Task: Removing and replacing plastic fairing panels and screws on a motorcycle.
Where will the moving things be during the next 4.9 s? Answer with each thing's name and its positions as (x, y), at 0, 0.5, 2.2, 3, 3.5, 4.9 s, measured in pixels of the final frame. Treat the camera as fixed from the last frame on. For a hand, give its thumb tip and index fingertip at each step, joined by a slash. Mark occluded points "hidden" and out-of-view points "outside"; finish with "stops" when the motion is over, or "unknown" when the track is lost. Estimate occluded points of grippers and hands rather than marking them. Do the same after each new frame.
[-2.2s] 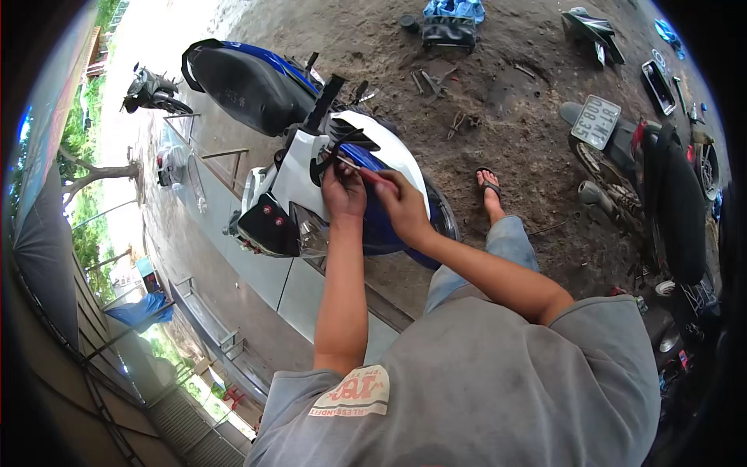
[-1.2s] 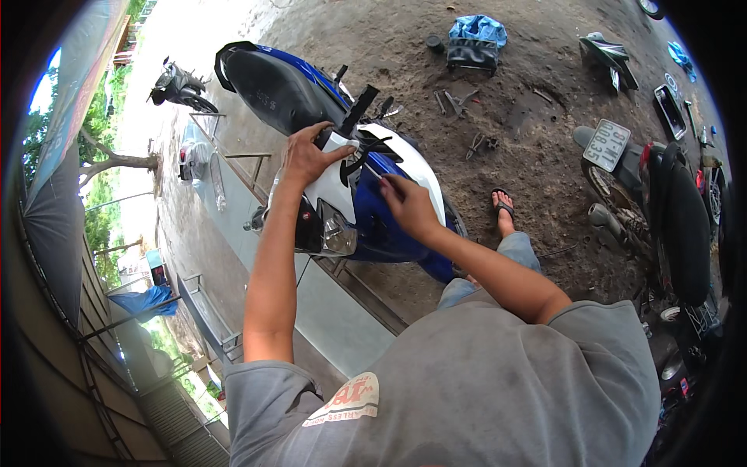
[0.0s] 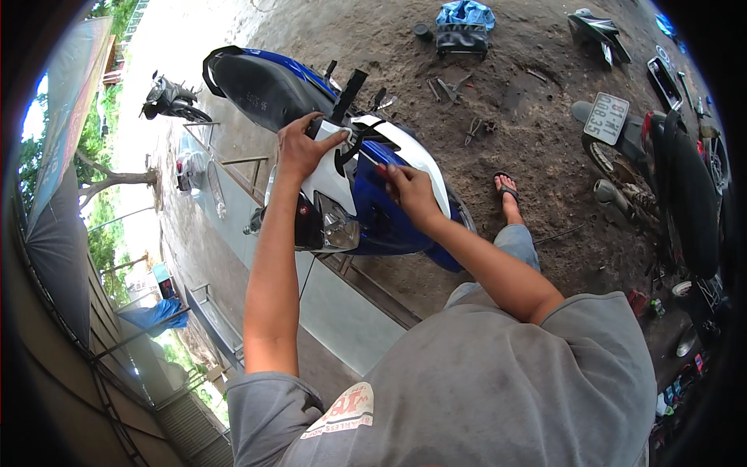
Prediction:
red-handled screwdriver: (381, 166) (379, 173) (371, 174) (374, 169) (372, 169) (348, 59)
motorcycle handlebar with white and black headlight fairing: (310, 204) (310, 204) (310, 206) (311, 206) (311, 207) (324, 179)
left hand: (346, 135)/(322, 117) (344, 135)/(321, 117) (343, 134)/(321, 118) (344, 135)/(322, 118) (343, 134)/(322, 116) (410, 309)/(418, 310)
right hand: (384, 174)/(385, 177) (383, 168)/(385, 170) (378, 181)/(369, 181) (379, 174)/(370, 175) (374, 170)/(369, 169) (340, 72)/(357, 59)

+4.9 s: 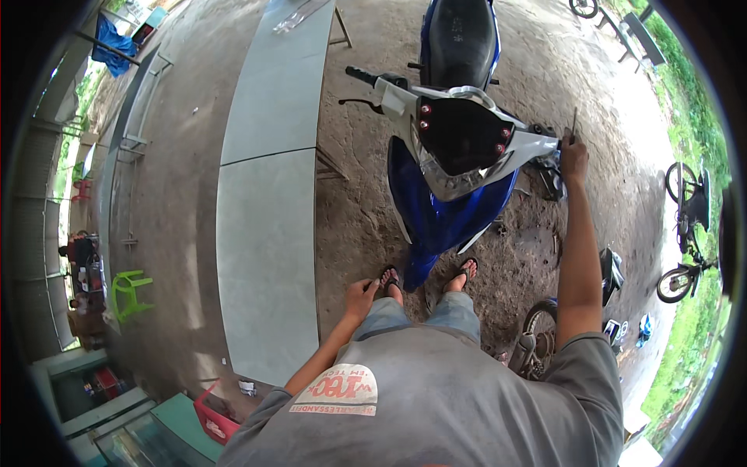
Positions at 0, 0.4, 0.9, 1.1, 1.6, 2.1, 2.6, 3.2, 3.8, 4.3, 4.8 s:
red-handled screwdriver: (573, 133) (570, 104) (569, 103) (574, 110) (504, 294) (536, 259) (557, 162) hidden hidden (578, 161) (558, 138)
small metal screws: hidden hidden (392, 295) (394, 299) (426, 293) hidden hidden hidden hidden hidden hidden
motorcycle handlebar with white and black headlight fairing: (461, 134) (473, 130) (472, 114) (474, 122) (469, 134) (469, 134) (469, 134) (478, 131) (467, 137) (465, 150) (466, 148)
left hand: (378, 280)/(377, 286) (376, 278)/(384, 279) (349, 285)/(395, 269) (367, 286)/(401, 271) (433, 282)/(433, 283) (436, 262)/(439, 269) (402, 243)/(405, 246) (383, 222)/(389, 221) (370, 169)/(376, 171) (401, 120)/(409, 124) (440, 87)/(437, 93)
right hand: (566, 131)/(570, 137) (563, 104)/(561, 111) (562, 104)/(565, 112) (566, 117)/(570, 121) (500, 294)/(496, 301) (530, 264)/(525, 265) (534, 155)/(543, 143) (537, 145)/(554, 142) (491, 151)/(532, 131) (546, 152)/(564, 134) (546, 147)/(549, 125)

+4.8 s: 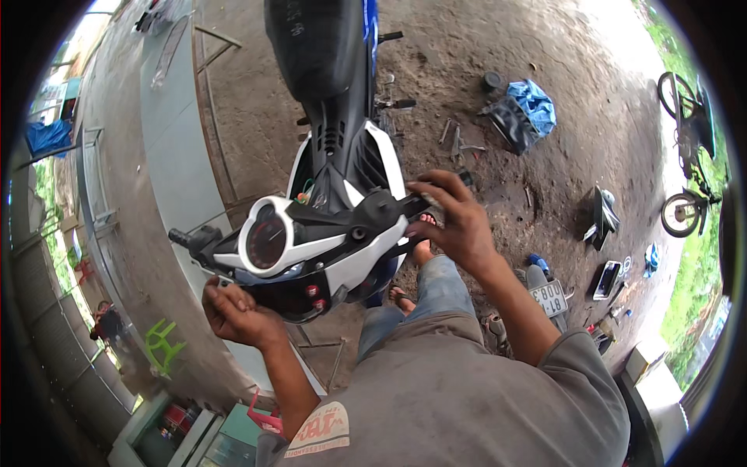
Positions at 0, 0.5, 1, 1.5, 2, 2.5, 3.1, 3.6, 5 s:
red-handled screwdriver: (434, 203) (414, 201) (453, 190) (540, 113) (490, 143) (481, 146) (479, 142) (475, 143) (518, 214)
small metal screws: hidden hidden hidden (521, 108) (459, 129) (435, 120) hidden hidden hidden
left hand: (207, 288)/(216, 277) (207, 284)/(212, 275) (416, 266)/(465, 255) (479, 95)/(509, 78) (464, 126)/(463, 129) (440, 118)/(434, 121) (434, 119)/(434, 120) (441, 114)/(439, 110) (486, 235)/(488, 226)
right hand: (410, 230)/(415, 186) (402, 227)/(410, 187) (451, 207)/(433, 178) (528, 115)/(525, 120) (480, 141)/(478, 146) (471, 145)/(470, 151) (469, 140)/(466, 144) (466, 140)/(464, 144) (538, 206)/(516, 210)

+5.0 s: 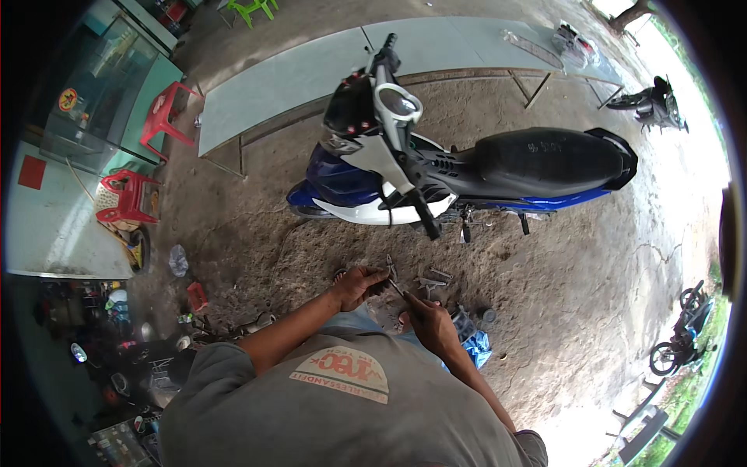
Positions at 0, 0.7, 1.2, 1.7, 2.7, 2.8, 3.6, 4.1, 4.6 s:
red-handled screwdriver: (404, 295) (269, 237) (272, 181) (290, 141) (313, 90) (313, 97) (346, 103) stops
left hand: (383, 272)/(388, 276) (261, 219)/(270, 225) (266, 160)/(271, 164) (293, 115)/(296, 118) (338, 77)/(344, 82) (339, 81)/(345, 86) (367, 86)/(377, 91) (367, 87)/(380, 89) (369, 87)/(383, 86)
right hand: (412, 313)/(407, 293) (277, 251)/(273, 232) (272, 187)/(279, 182) (284, 143)/(292, 145) (303, 90)/(315, 93) (304, 95)/(319, 100) (339, 99)/(351, 108) (342, 95)/(353, 103) (346, 94)/(359, 101)

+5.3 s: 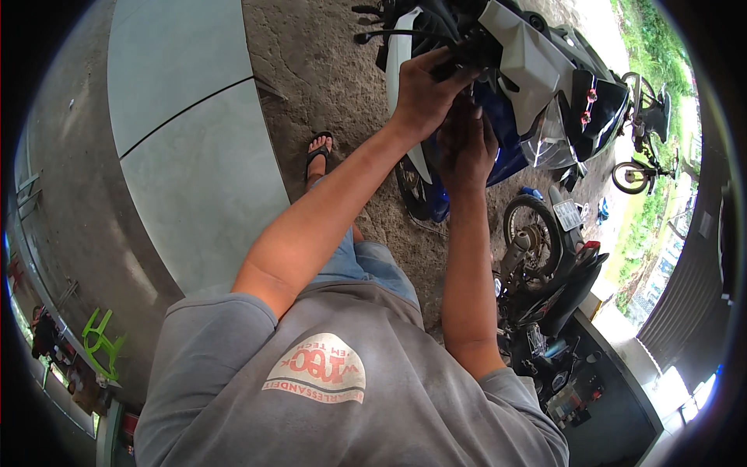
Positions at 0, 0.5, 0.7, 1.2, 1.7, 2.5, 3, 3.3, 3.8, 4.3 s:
red-handled screwdriver: (472, 105) (473, 107) (470, 102) (468, 99) (466, 97) (456, 96) (449, 98) (448, 91) (448, 95) (448, 87)
small metal screws: hidden hidden hidden (420, 82) (400, 83) hidden hidden hidden hidden hidden
left hand: (477, 73)/(476, 57) (482, 83)/(481, 81) (485, 78)/(479, 83) (389, 36)/(446, 54) (397, 83)/(425, 54) (372, 49)/(393, 61) outside outside outside outside
right hand: (474, 108)/(461, 102) (474, 109)/(461, 105) (473, 112)/(459, 106) (464, 110)/(465, 100) (466, 110)/(463, 102) (456, 102)/(450, 94) (458, 100)/(450, 90) (456, 96)/(443, 85) (453, 97)/(453, 85) (445, 92)/(460, 80)

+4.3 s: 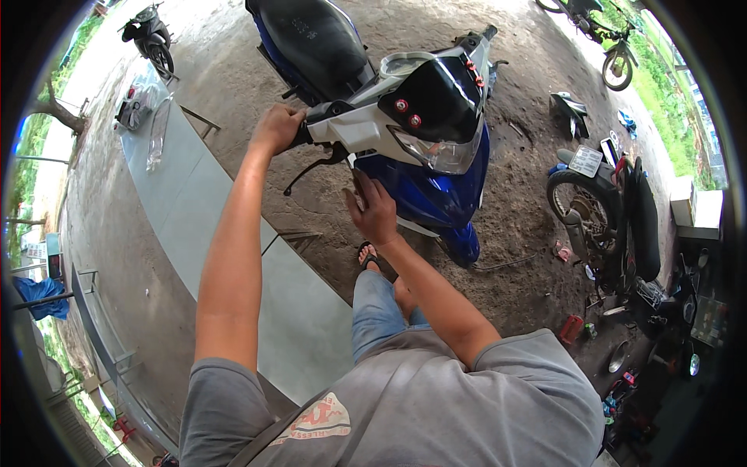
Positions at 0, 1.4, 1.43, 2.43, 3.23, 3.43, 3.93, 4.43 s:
left hand: (305, 109)/(300, 119) (330, 144)/(323, 101) stops
right hand: (356, 186)/(361, 170) (357, 181)/(357, 174) (359, 181)/(358, 174) (364, 179)/(353, 181) (354, 181)/(355, 177) (367, 174)/(357, 177) (365, 179)/(358, 178) (363, 180)/(360, 177)

